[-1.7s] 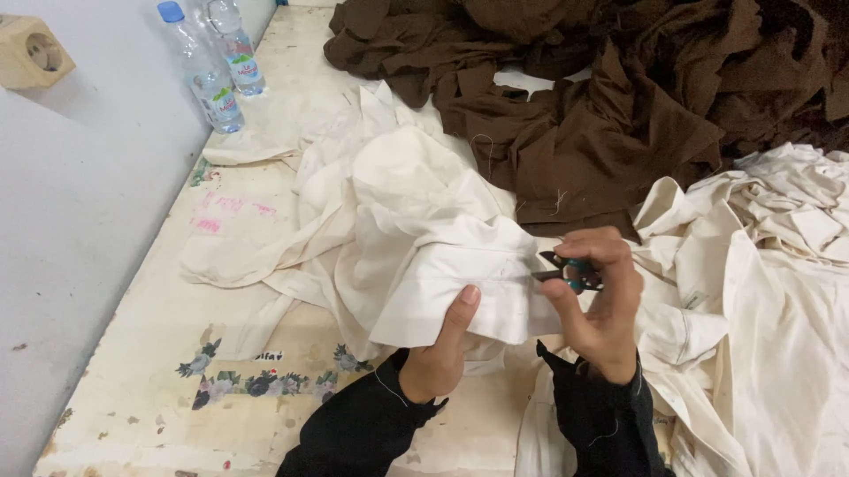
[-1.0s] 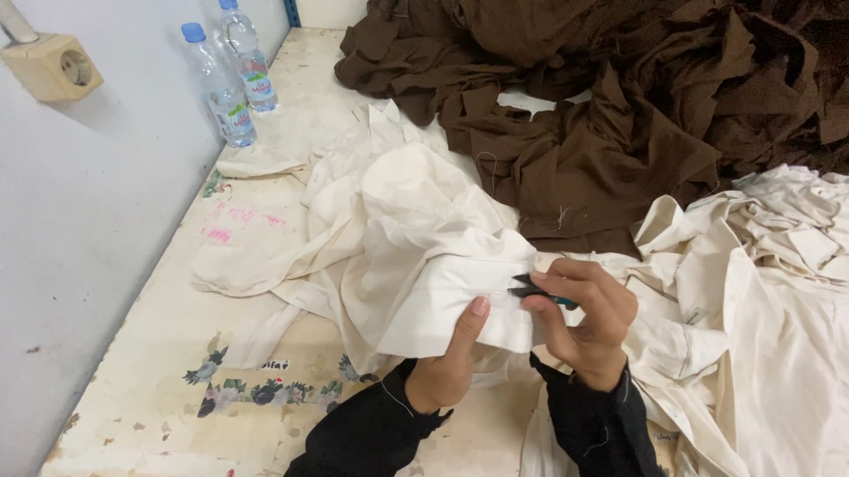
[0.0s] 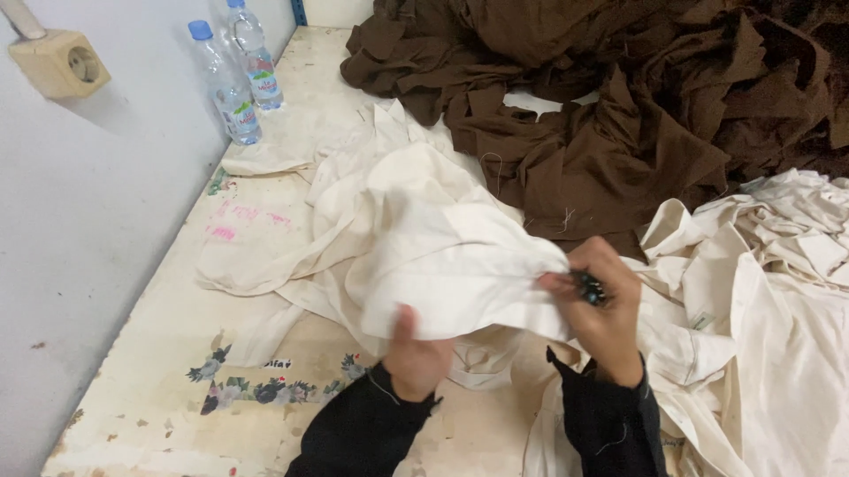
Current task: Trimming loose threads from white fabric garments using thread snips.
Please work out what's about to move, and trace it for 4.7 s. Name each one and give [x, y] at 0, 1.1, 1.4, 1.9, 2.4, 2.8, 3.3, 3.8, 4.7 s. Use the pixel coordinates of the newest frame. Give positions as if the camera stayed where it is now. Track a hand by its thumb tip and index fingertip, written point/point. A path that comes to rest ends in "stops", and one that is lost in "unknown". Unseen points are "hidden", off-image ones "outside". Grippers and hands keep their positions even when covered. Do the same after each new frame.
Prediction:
white shirt: [431, 252] [425, 250] [433, 251] [429, 253] [424, 277] [448, 305] [407, 374] [392, 392] [399, 358]
black and teal thread snips: [586, 285] [610, 281] [623, 284] [578, 296] [570, 298] [468, 447] outside outside outside
left hand: [431, 308]/[420, 305] [521, 316]/[500, 342] [480, 308]/[482, 293] [520, 306]/[504, 241] [503, 351]/[436, 260] [419, 403]/[379, 344] outside outside outside
right hand: [538, 273]/[561, 282] [578, 255]/[573, 266] [586, 253]/[580, 262] [542, 283]/[539, 250] [537, 269]/[533, 274] [437, 424]/[426, 412] outside outside outside

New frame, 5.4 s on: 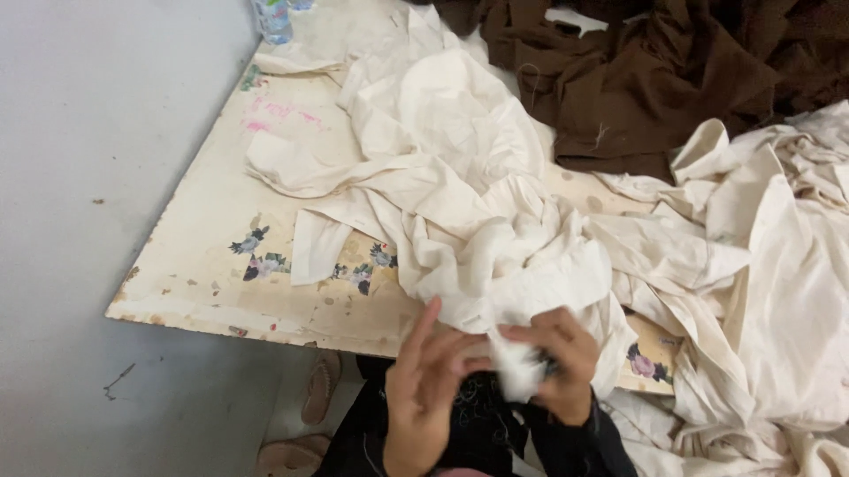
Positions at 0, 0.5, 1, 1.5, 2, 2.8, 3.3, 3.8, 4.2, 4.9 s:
white shirt: [458, 212] [463, 211] [458, 208] [460, 210] [472, 184] [473, 183] [469, 186] [478, 189] [473, 183] [469, 188]
black and teal thread snips: [545, 362] [593, 327] [555, 334] [592, 306] [633, 300] [564, 325] [535, 327] [552, 337] [555, 303] [533, 312]
left hand: [459, 367]/[436, 305] [484, 338]/[486, 335] [446, 292]/[454, 298] [423, 240]/[414, 218] [517, 273]/[506, 291] [512, 257]/[498, 282] [508, 260]/[487, 285] [504, 262]/[484, 289] [499, 266]/[487, 293] [497, 269]/[486, 292]
right hand: [499, 372]/[509, 326] [558, 313]/[556, 330] [520, 329]/[518, 301] [554, 290]/[548, 316] [583, 272]/[587, 264] [530, 301]/[525, 305] [531, 304]/[518, 308] [524, 317]/[521, 318] [538, 309]/[556, 292] [524, 314]/[533, 306]

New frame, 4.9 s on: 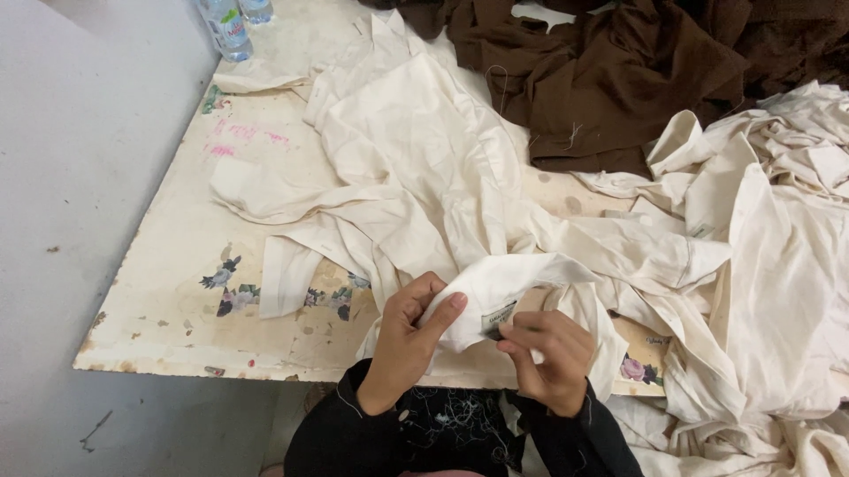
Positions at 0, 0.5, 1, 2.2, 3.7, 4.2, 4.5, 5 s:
white shirt: [427, 212] [425, 213] [412, 219] [418, 234] [443, 177] [431, 167] [431, 165] [428, 139]
black and teal thread snips: [504, 334] [510, 329] [520, 319] [543, 292] [608, 221] [559, 215] [550, 217] [557, 201]
left hand: [462, 295]/[452, 319] [465, 301]/[452, 326] [459, 303]/[447, 321] [471, 344]/[468, 322] [504, 211]/[497, 229] [449, 208]/[474, 223] [453, 207]/[477, 221] [454, 167]/[432, 187]
right hand: [495, 336]/[503, 327] [494, 335]/[493, 317] [510, 329]/[510, 305] [506, 280]/[505, 291] [562, 193]/[554, 215] [541, 216]/[546, 196] [533, 209]/[531, 203] [511, 223]/[511, 185]

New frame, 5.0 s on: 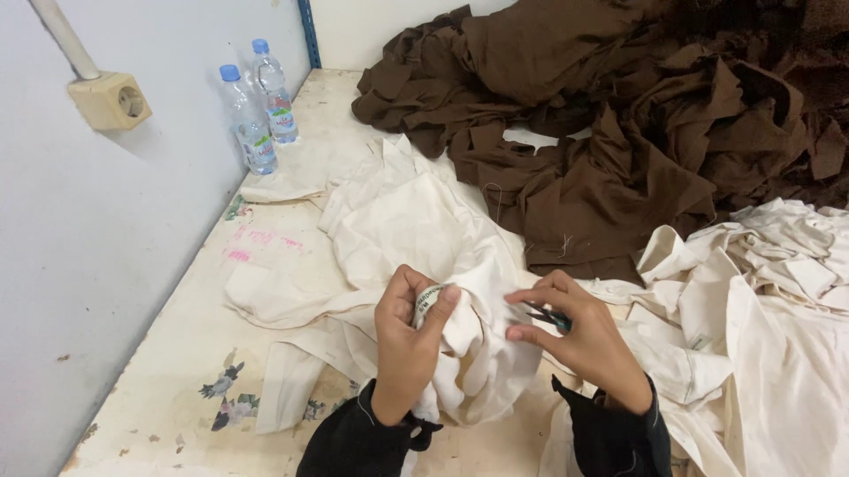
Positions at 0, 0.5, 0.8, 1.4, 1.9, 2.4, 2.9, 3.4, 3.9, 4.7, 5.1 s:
white shirt: [431, 265] [443, 274] [454, 279] [446, 277] [446, 277] [444, 278] [453, 286] stops
black and teal thread snips: [548, 317] [582, 300] [628, 301] [560, 352] [580, 289] [611, 299] [637, 339] [627, 323] [580, 321] [569, 346] [582, 332]
left hand: [454, 290]/[435, 307] [441, 279]/[411, 296] [485, 317]/[487, 298] [499, 336]/[514, 325] [461, 336]/[443, 318] [481, 314]/[488, 317] [469, 327]/[478, 325] [450, 328]/[462, 311] [450, 328]/[486, 299] [490, 345]/[476, 361] [467, 332]/[453, 346]
right hand: [507, 336]/[505, 301] [552, 302]/[541, 283] [590, 285]/[582, 278] [523, 322]/[516, 321] [543, 289]/[533, 267] [565, 279]/[560, 292] [585, 298]/[589, 290] [590, 307]/[594, 291] [561, 316]/[568, 308] [547, 307]/[543, 320] [573, 358]/[562, 341]

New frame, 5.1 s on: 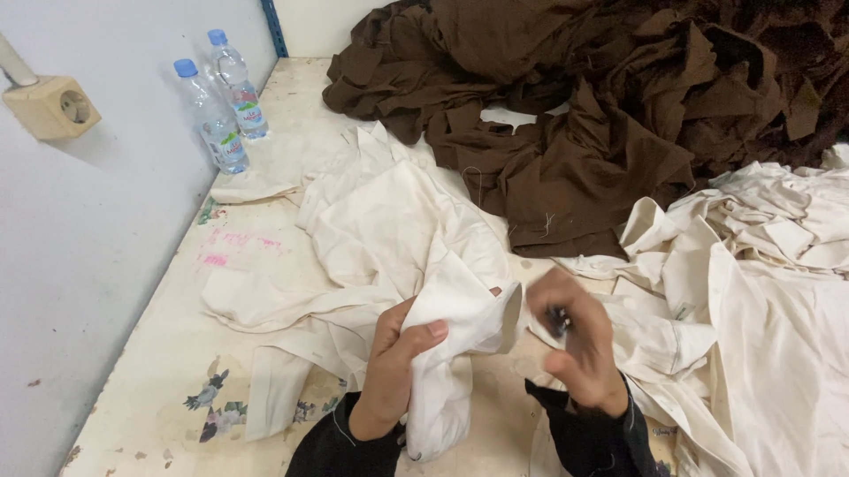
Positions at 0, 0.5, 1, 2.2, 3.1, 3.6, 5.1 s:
white shirt: [424, 285] [428, 282] [442, 289] [488, 402] [471, 392] [450, 411] [464, 146]
black and teal thread snips: [560, 319] [543, 308] [629, 285] [741, 372] [536, 380] [525, 398] hidden
left hand: [444, 326]/[431, 341] [450, 329]/[444, 345] [460, 332]/[435, 293] [312, 266]/[307, 297] [455, 321]/[438, 299] [441, 303]/[442, 315] outside
right hand: [551, 348]/[541, 329] [525, 306]/[532, 292] [591, 267]/[590, 269] [662, 328]/[658, 341] [519, 376]/[523, 352] [478, 381]/[496, 328] outside

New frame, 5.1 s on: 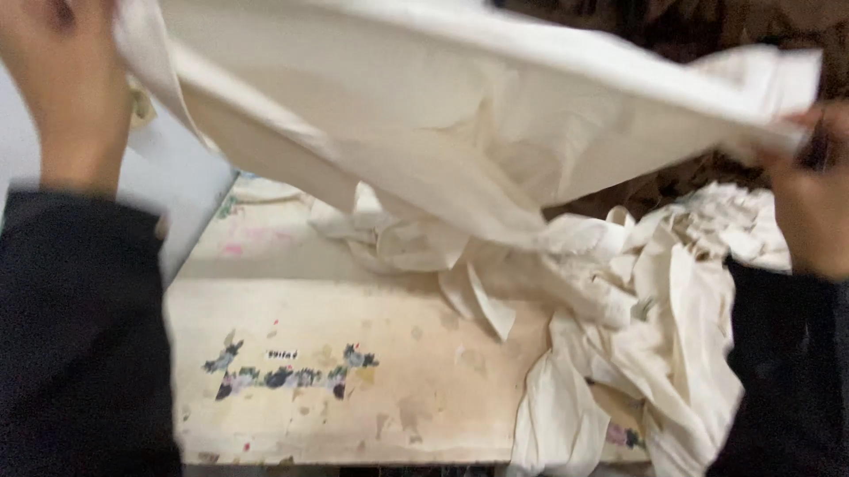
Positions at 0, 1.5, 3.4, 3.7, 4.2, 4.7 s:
white shirt: [458, 126] [434, 322] [468, 358] [468, 353] [437, 354] [453, 353]
black and teal thread snips: hidden [643, 375] hidden [383, 413] [456, 473] [425, 382]
left hand: outside/[93, 5] [272, 354]/[262, 373] [281, 424]/[284, 414] [337, 366]/[322, 365] [286, 361]/[279, 385] [360, 387]/[348, 370]
right hand: [766, 149]/[794, 123] [613, 370]/[624, 365] [628, 394]/[640, 365] [401, 416]/[362, 387] [461, 473]/[429, 470] [414, 384]/[417, 369]

